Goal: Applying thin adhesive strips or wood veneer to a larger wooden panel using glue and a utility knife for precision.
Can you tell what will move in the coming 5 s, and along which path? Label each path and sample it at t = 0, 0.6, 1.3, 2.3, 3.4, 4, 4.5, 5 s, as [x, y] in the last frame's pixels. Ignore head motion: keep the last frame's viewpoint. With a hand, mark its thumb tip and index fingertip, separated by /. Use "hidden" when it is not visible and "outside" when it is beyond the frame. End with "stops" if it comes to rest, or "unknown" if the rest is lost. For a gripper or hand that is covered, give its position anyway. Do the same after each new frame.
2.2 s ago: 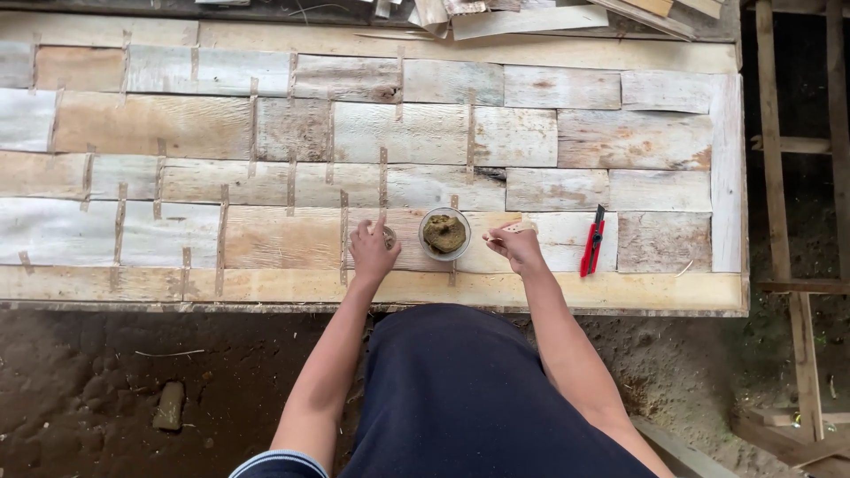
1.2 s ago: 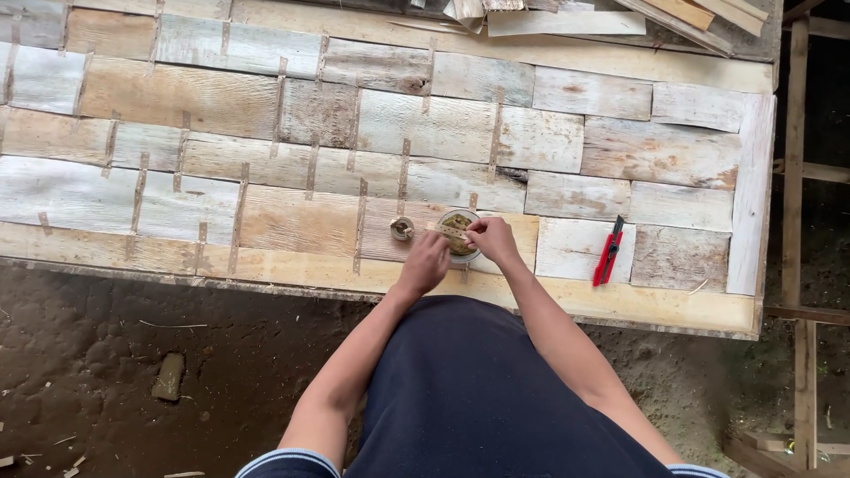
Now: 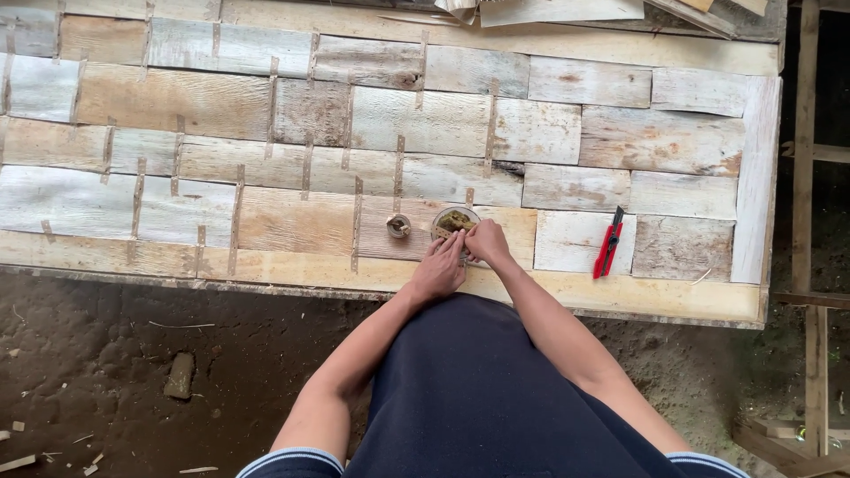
clear bowl with sponge: [456, 230] [456, 230] [456, 230] [456, 231] [435, 224] stops
thin brown tape strip: [445, 231] [445, 232] [439, 230] [469, 240] [539, 230] [549, 217] [552, 205] [560, 203]
left hand: [459, 272]/[464, 232] [458, 269]/[457, 230] [457, 269]/[457, 230] [453, 267]/[458, 231] [531, 232]/[536, 224] [544, 225]/[544, 206] [550, 205]/[538, 185] [557, 210]/[540, 179]
right hand: [467, 240]/[462, 248] [469, 239]/[466, 243] [464, 240]/[462, 246] [482, 245]/[485, 244] [547, 221]/[552, 242] [563, 211]/[559, 225] [564, 209]/[562, 201] [567, 200]/[566, 197]

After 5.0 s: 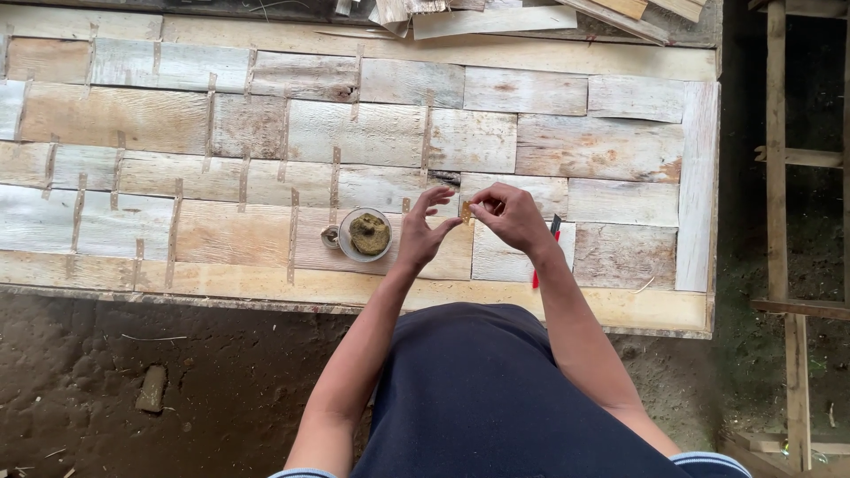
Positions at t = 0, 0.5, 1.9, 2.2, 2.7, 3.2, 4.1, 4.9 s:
thin brown tape strip: [466, 212] [465, 211] [465, 210] [462, 201] stops
left hand: [466, 219]/[448, 188] [463, 233]/[465, 195] [465, 245]/[453, 232] [461, 235]/[450, 226] [460, 225]/[448, 217] stops
right hand: [473, 209]/[471, 206] [473, 209]/[470, 205] [467, 178]/[467, 178] [464, 173]/[464, 173] [462, 163]/[461, 164] stops

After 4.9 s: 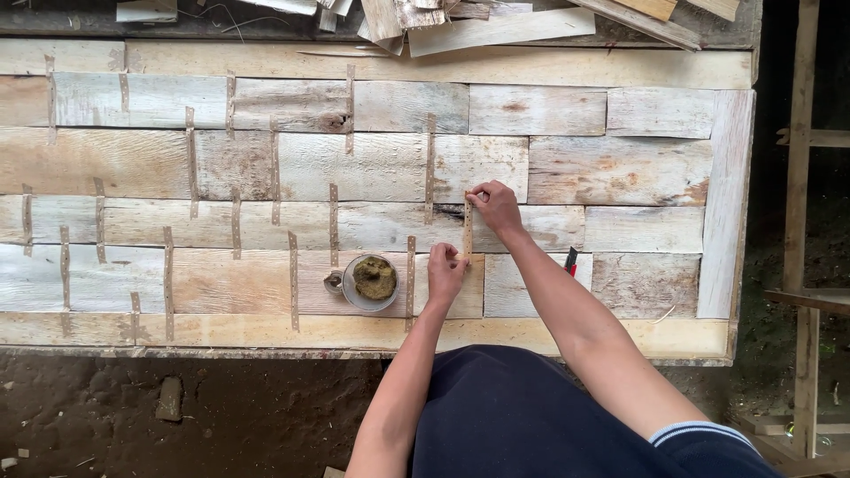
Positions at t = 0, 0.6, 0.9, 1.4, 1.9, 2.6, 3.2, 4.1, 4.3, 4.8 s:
right hand: [467, 197]/[471, 194] [467, 197]/[472, 195] [468, 197]/[481, 183] [466, 194]/[481, 183] [478, 208]/[477, 192] [491, 238]/[468, 218] [492, 244]/[466, 220] [492, 253]/[467, 232] stops

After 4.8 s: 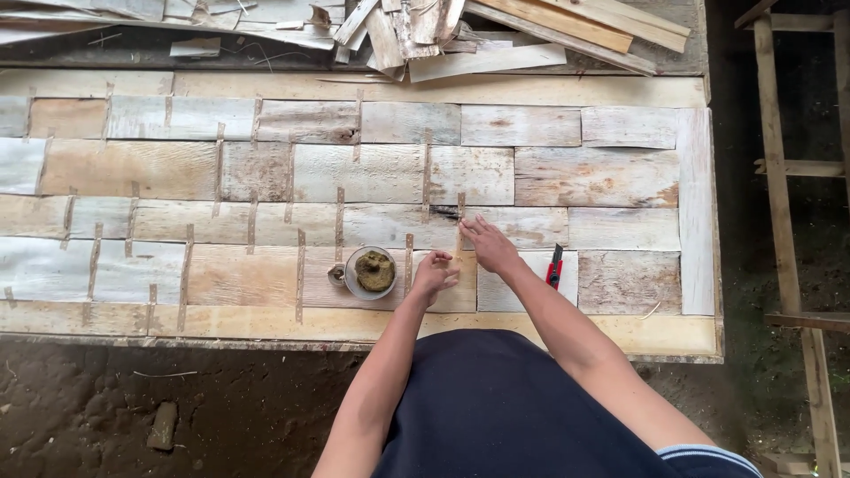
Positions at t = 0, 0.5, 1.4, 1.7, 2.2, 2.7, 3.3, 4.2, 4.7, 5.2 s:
red utility knife: [552, 275] [552, 275] [552, 275] [552, 275] [552, 275] [552, 275] [552, 275] [613, 287] [608, 292] [608, 292]
left hand: [458, 270]/[450, 257] [443, 290]/[451, 263] [443, 275]/[456, 256] [446, 274]/[457, 256] [451, 270]/[458, 254] [446, 273]/[459, 251] [444, 275]/[457, 252] [448, 291]/[454, 272] [449, 294]/[455, 277] [447, 297]/[454, 279]
right hand: [483, 246]/[458, 226] [483, 250]/[459, 235] [474, 268]/[451, 248] [475, 268]/[454, 243] [472, 232]/[453, 209] [472, 225]/[453, 208] [494, 245]/[507, 250] [597, 290]/[615, 291] [642, 310]/[656, 318] [636, 312]/[636, 315]

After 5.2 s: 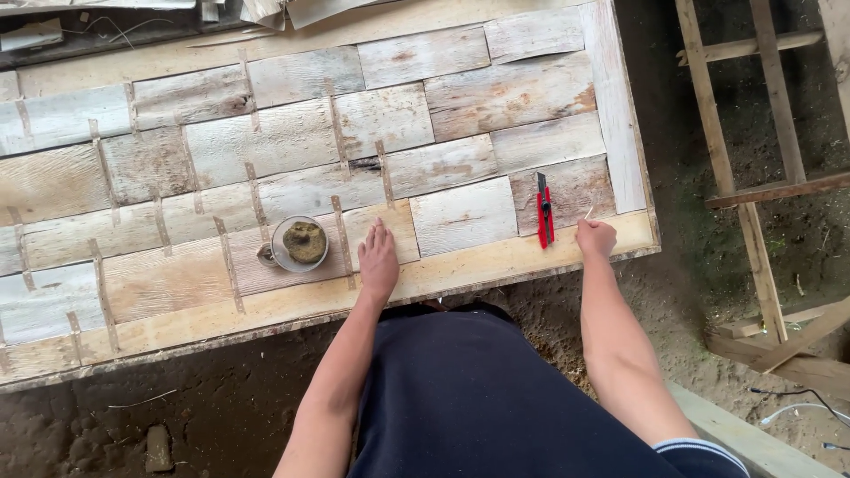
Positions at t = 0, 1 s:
left hand: [386, 252]/[389, 233] [278, 284]/[277, 274]
right hand: [574, 224]/[575, 227] [485, 190]/[485, 193]

